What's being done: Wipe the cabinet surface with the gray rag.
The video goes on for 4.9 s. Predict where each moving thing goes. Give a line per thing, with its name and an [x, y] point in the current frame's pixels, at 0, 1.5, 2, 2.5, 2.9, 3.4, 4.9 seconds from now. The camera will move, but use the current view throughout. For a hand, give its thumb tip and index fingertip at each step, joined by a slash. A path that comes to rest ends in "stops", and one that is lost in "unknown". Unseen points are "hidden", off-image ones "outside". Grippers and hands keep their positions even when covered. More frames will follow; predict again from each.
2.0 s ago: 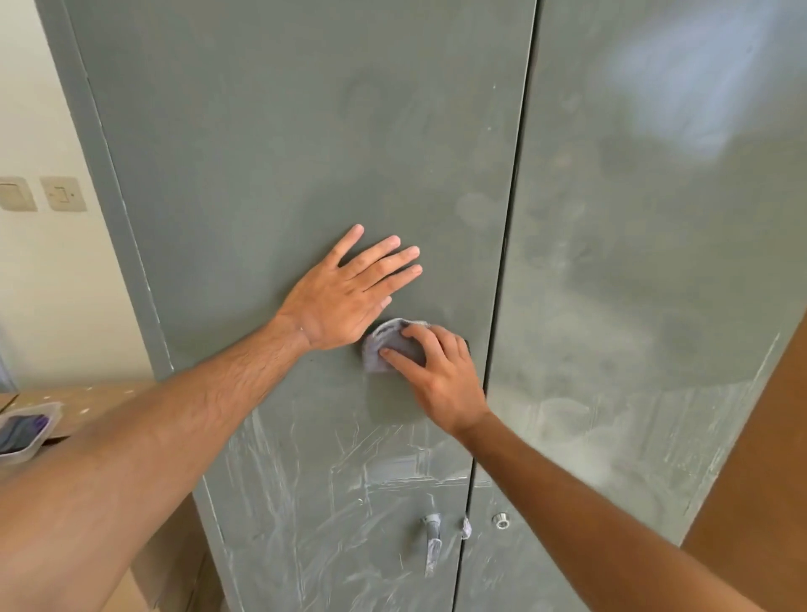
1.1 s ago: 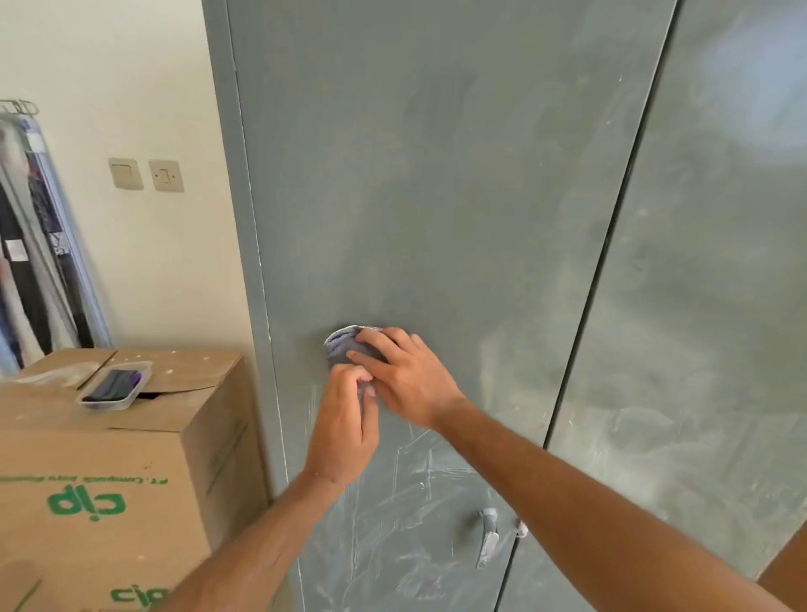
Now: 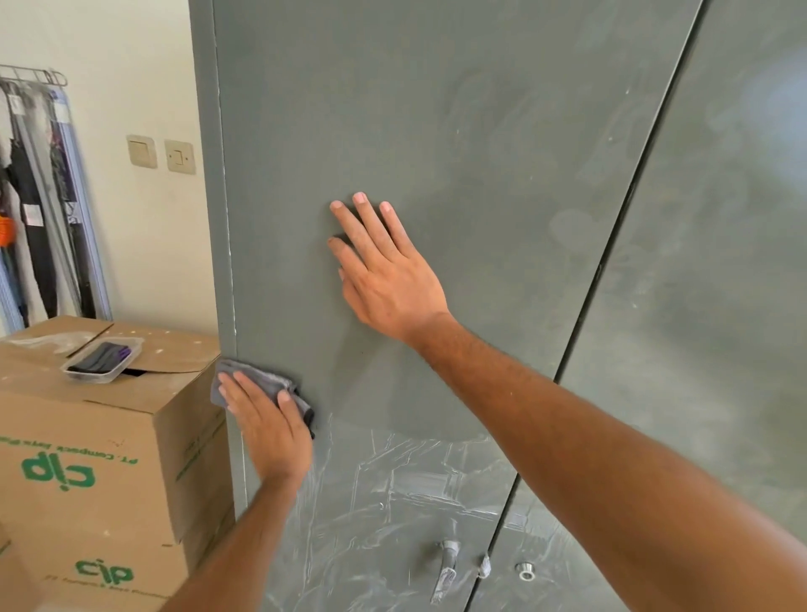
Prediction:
gray rag: [262, 390] [331, 384] [341, 368] [356, 414] [415, 429] [504, 434] [634, 475]
left hand: [277, 387]/[236, 372] [334, 404]/[346, 359] [330, 386]/[323, 342] [322, 386]/[330, 356] [372, 425]/[378, 382] [422, 476]/[422, 414] [549, 473]/[568, 427]
right hand: [359, 266]/[348, 240] [360, 395]/[357, 395] [346, 421]/[340, 383] [351, 438]/[330, 418] [408, 451]/[399, 435] [497, 455]/[491, 426] [617, 489]/[612, 458]

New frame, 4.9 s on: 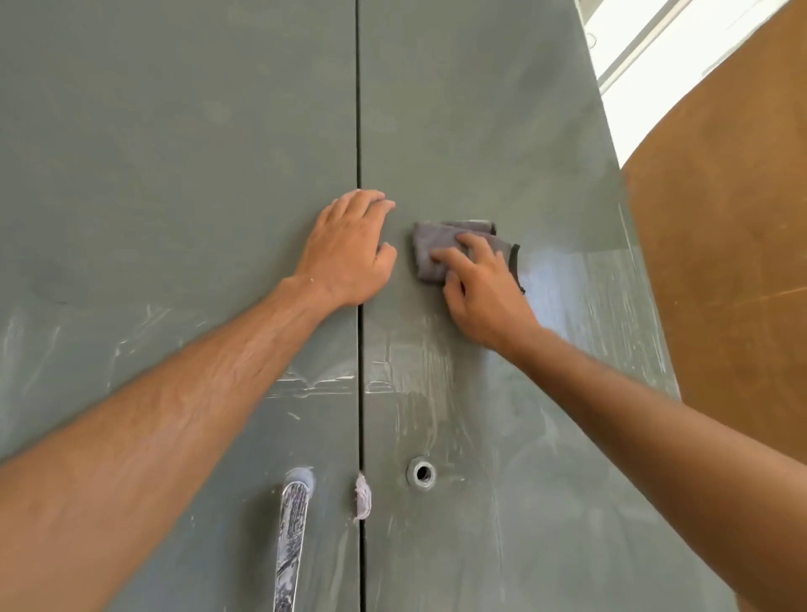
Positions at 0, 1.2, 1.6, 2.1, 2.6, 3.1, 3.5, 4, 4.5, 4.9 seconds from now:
gray rag: [462, 252] [611, 264] [621, 255] [591, 224] [630, 267] [622, 324] [635, 341] [605, 303] [519, 333] [477, 335]
left hand: [381, 247]/[384, 210] [494, 276]/[480, 239] [496, 276]/[478, 238] [471, 267]/[466, 235] [470, 271]/[463, 233] [470, 272]/[461, 234] [469, 272]/[461, 235] [467, 265]/[467, 233] [426, 278]/[445, 266] [387, 270]/[425, 268]
right hand: [458, 279]/[443, 260] [586, 281]/[594, 281] [589, 260]/[593, 251] [554, 214]/[557, 192] [595, 259]/[597, 235] [593, 328]/[587, 296] [603, 339]/[597, 310] [571, 291]/[568, 269] [484, 355]/[471, 322] [447, 366]/[431, 332]

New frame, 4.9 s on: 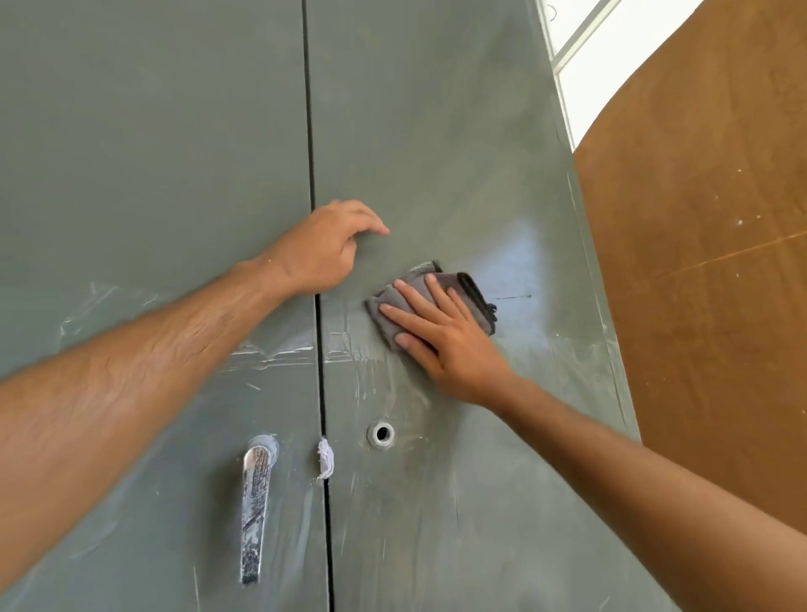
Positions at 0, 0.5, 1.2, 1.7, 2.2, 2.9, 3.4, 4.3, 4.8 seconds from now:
gray rag: [429, 304] [423, 269] [356, 286] [305, 278] [276, 308] [235, 285] [225, 336] [236, 289] [175, 337]
left hand: [339, 244]/[379, 241] [265, 252]/[319, 234] [221, 254]/[266, 237] [202, 259]/[250, 241] [199, 261]/[250, 248] [217, 250]/[207, 264] [180, 324]/[191, 329] [266, 320]/[267, 300] [192, 363]/[213, 315]
right hand: [400, 334]/[385, 303] [384, 275]/[379, 249] [313, 302]/[310, 278] [256, 296]/[255, 266] [272, 356]/[226, 321] [244, 254]/[254, 245] [253, 301]/[256, 306] [334, 257]/[327, 240] [329, 265]/[326, 241]

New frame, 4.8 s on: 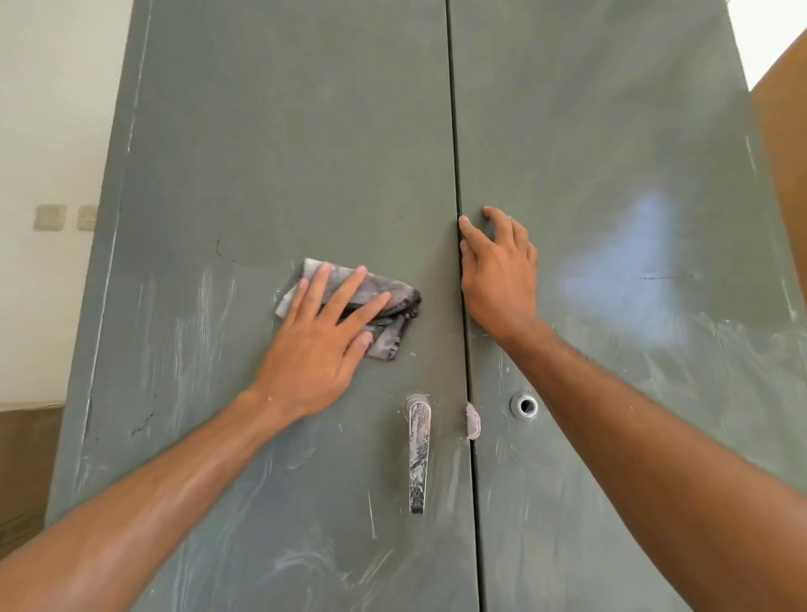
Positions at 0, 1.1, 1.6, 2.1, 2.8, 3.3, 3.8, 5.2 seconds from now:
gray rag: [351, 307] [259, 289] [176, 325] [159, 150] [139, 246] [148, 406] [178, 380] [349, 356]
left hand: [363, 328]/[378, 289] [283, 317]/[290, 272] [203, 358]/[214, 308] [195, 170]/[188, 132] [183, 268]/[174, 226] [175, 441]/[185, 386] [206, 408]/[214, 356] [291, 391]/[312, 373]
right hand: [473, 245]/[469, 222] [400, 249]/[400, 218] [400, 259]/[398, 223] [396, 262]/[396, 225] [397, 265]/[396, 225] [386, 271]/[388, 230] [437, 306]/[430, 290] [336, 379]/[348, 369]

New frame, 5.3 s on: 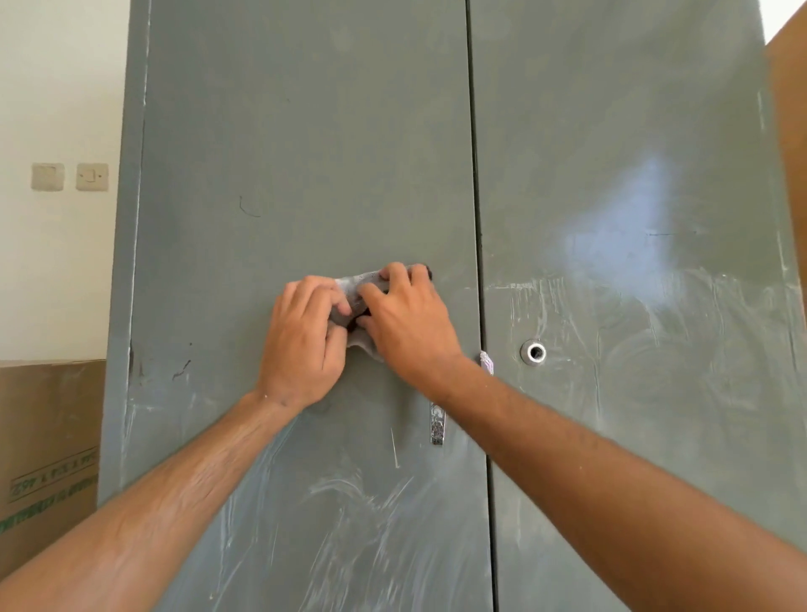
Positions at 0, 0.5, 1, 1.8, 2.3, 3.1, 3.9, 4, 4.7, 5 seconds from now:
gray rag: [366, 307] [442, 294] [467, 263] [526, 297] [626, 306] [747, 268] [774, 253] [721, 273] [732, 295] [737, 304]
left hand: [325, 326]/[342, 312] [374, 283]/[387, 271] [422, 257]/[436, 246] [493, 238]/[501, 221] [546, 256]/[553, 239] [552, 265]/[560, 251] [554, 267]/[561, 256] stops
right hand: [359, 323]/[381, 311] [448, 292]/[459, 278] [481, 266]/[469, 242] [556, 301]/[531, 295] [657, 311]/[631, 304] [768, 290]/[751, 274] [777, 276]/[766, 262] [726, 299]/[717, 281] [732, 318]/[724, 299] [750, 324]/[738, 305]

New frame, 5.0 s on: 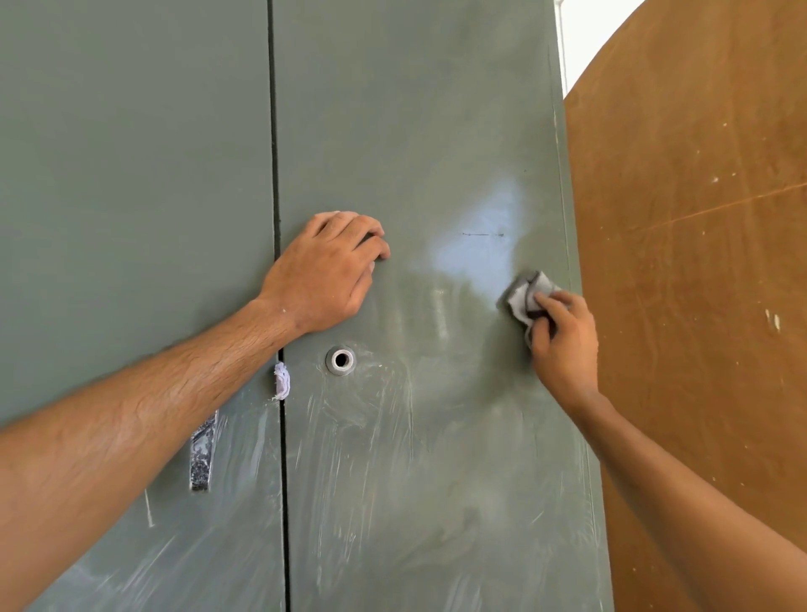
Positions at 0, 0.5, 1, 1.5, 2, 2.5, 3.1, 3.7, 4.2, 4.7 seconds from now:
gray rag: [535, 303] [425, 365] [407, 345] [377, 363] [378, 355] [330, 374] [353, 362] [378, 372] [332, 385] [358, 407]
left hand: [364, 260]/[376, 255] [352, 261]/[375, 257] [350, 260]/[375, 257] [346, 261]/[374, 258] [347, 260]/[374, 256] [347, 261]/[374, 257] [339, 259]/[369, 256] [334, 261]/[374, 250] [318, 302]/[350, 290] [315, 342]/[337, 321]
right hand: [543, 321]/[536, 304] [431, 382]/[417, 369] [419, 354]/[411, 342] [363, 396]/[370, 372] [390, 373]/[364, 364] [323, 380]/[322, 360] [355, 362]/[333, 345] [374, 360]/[358, 338] [334, 380]/[315, 369] [337, 389]/[325, 381]

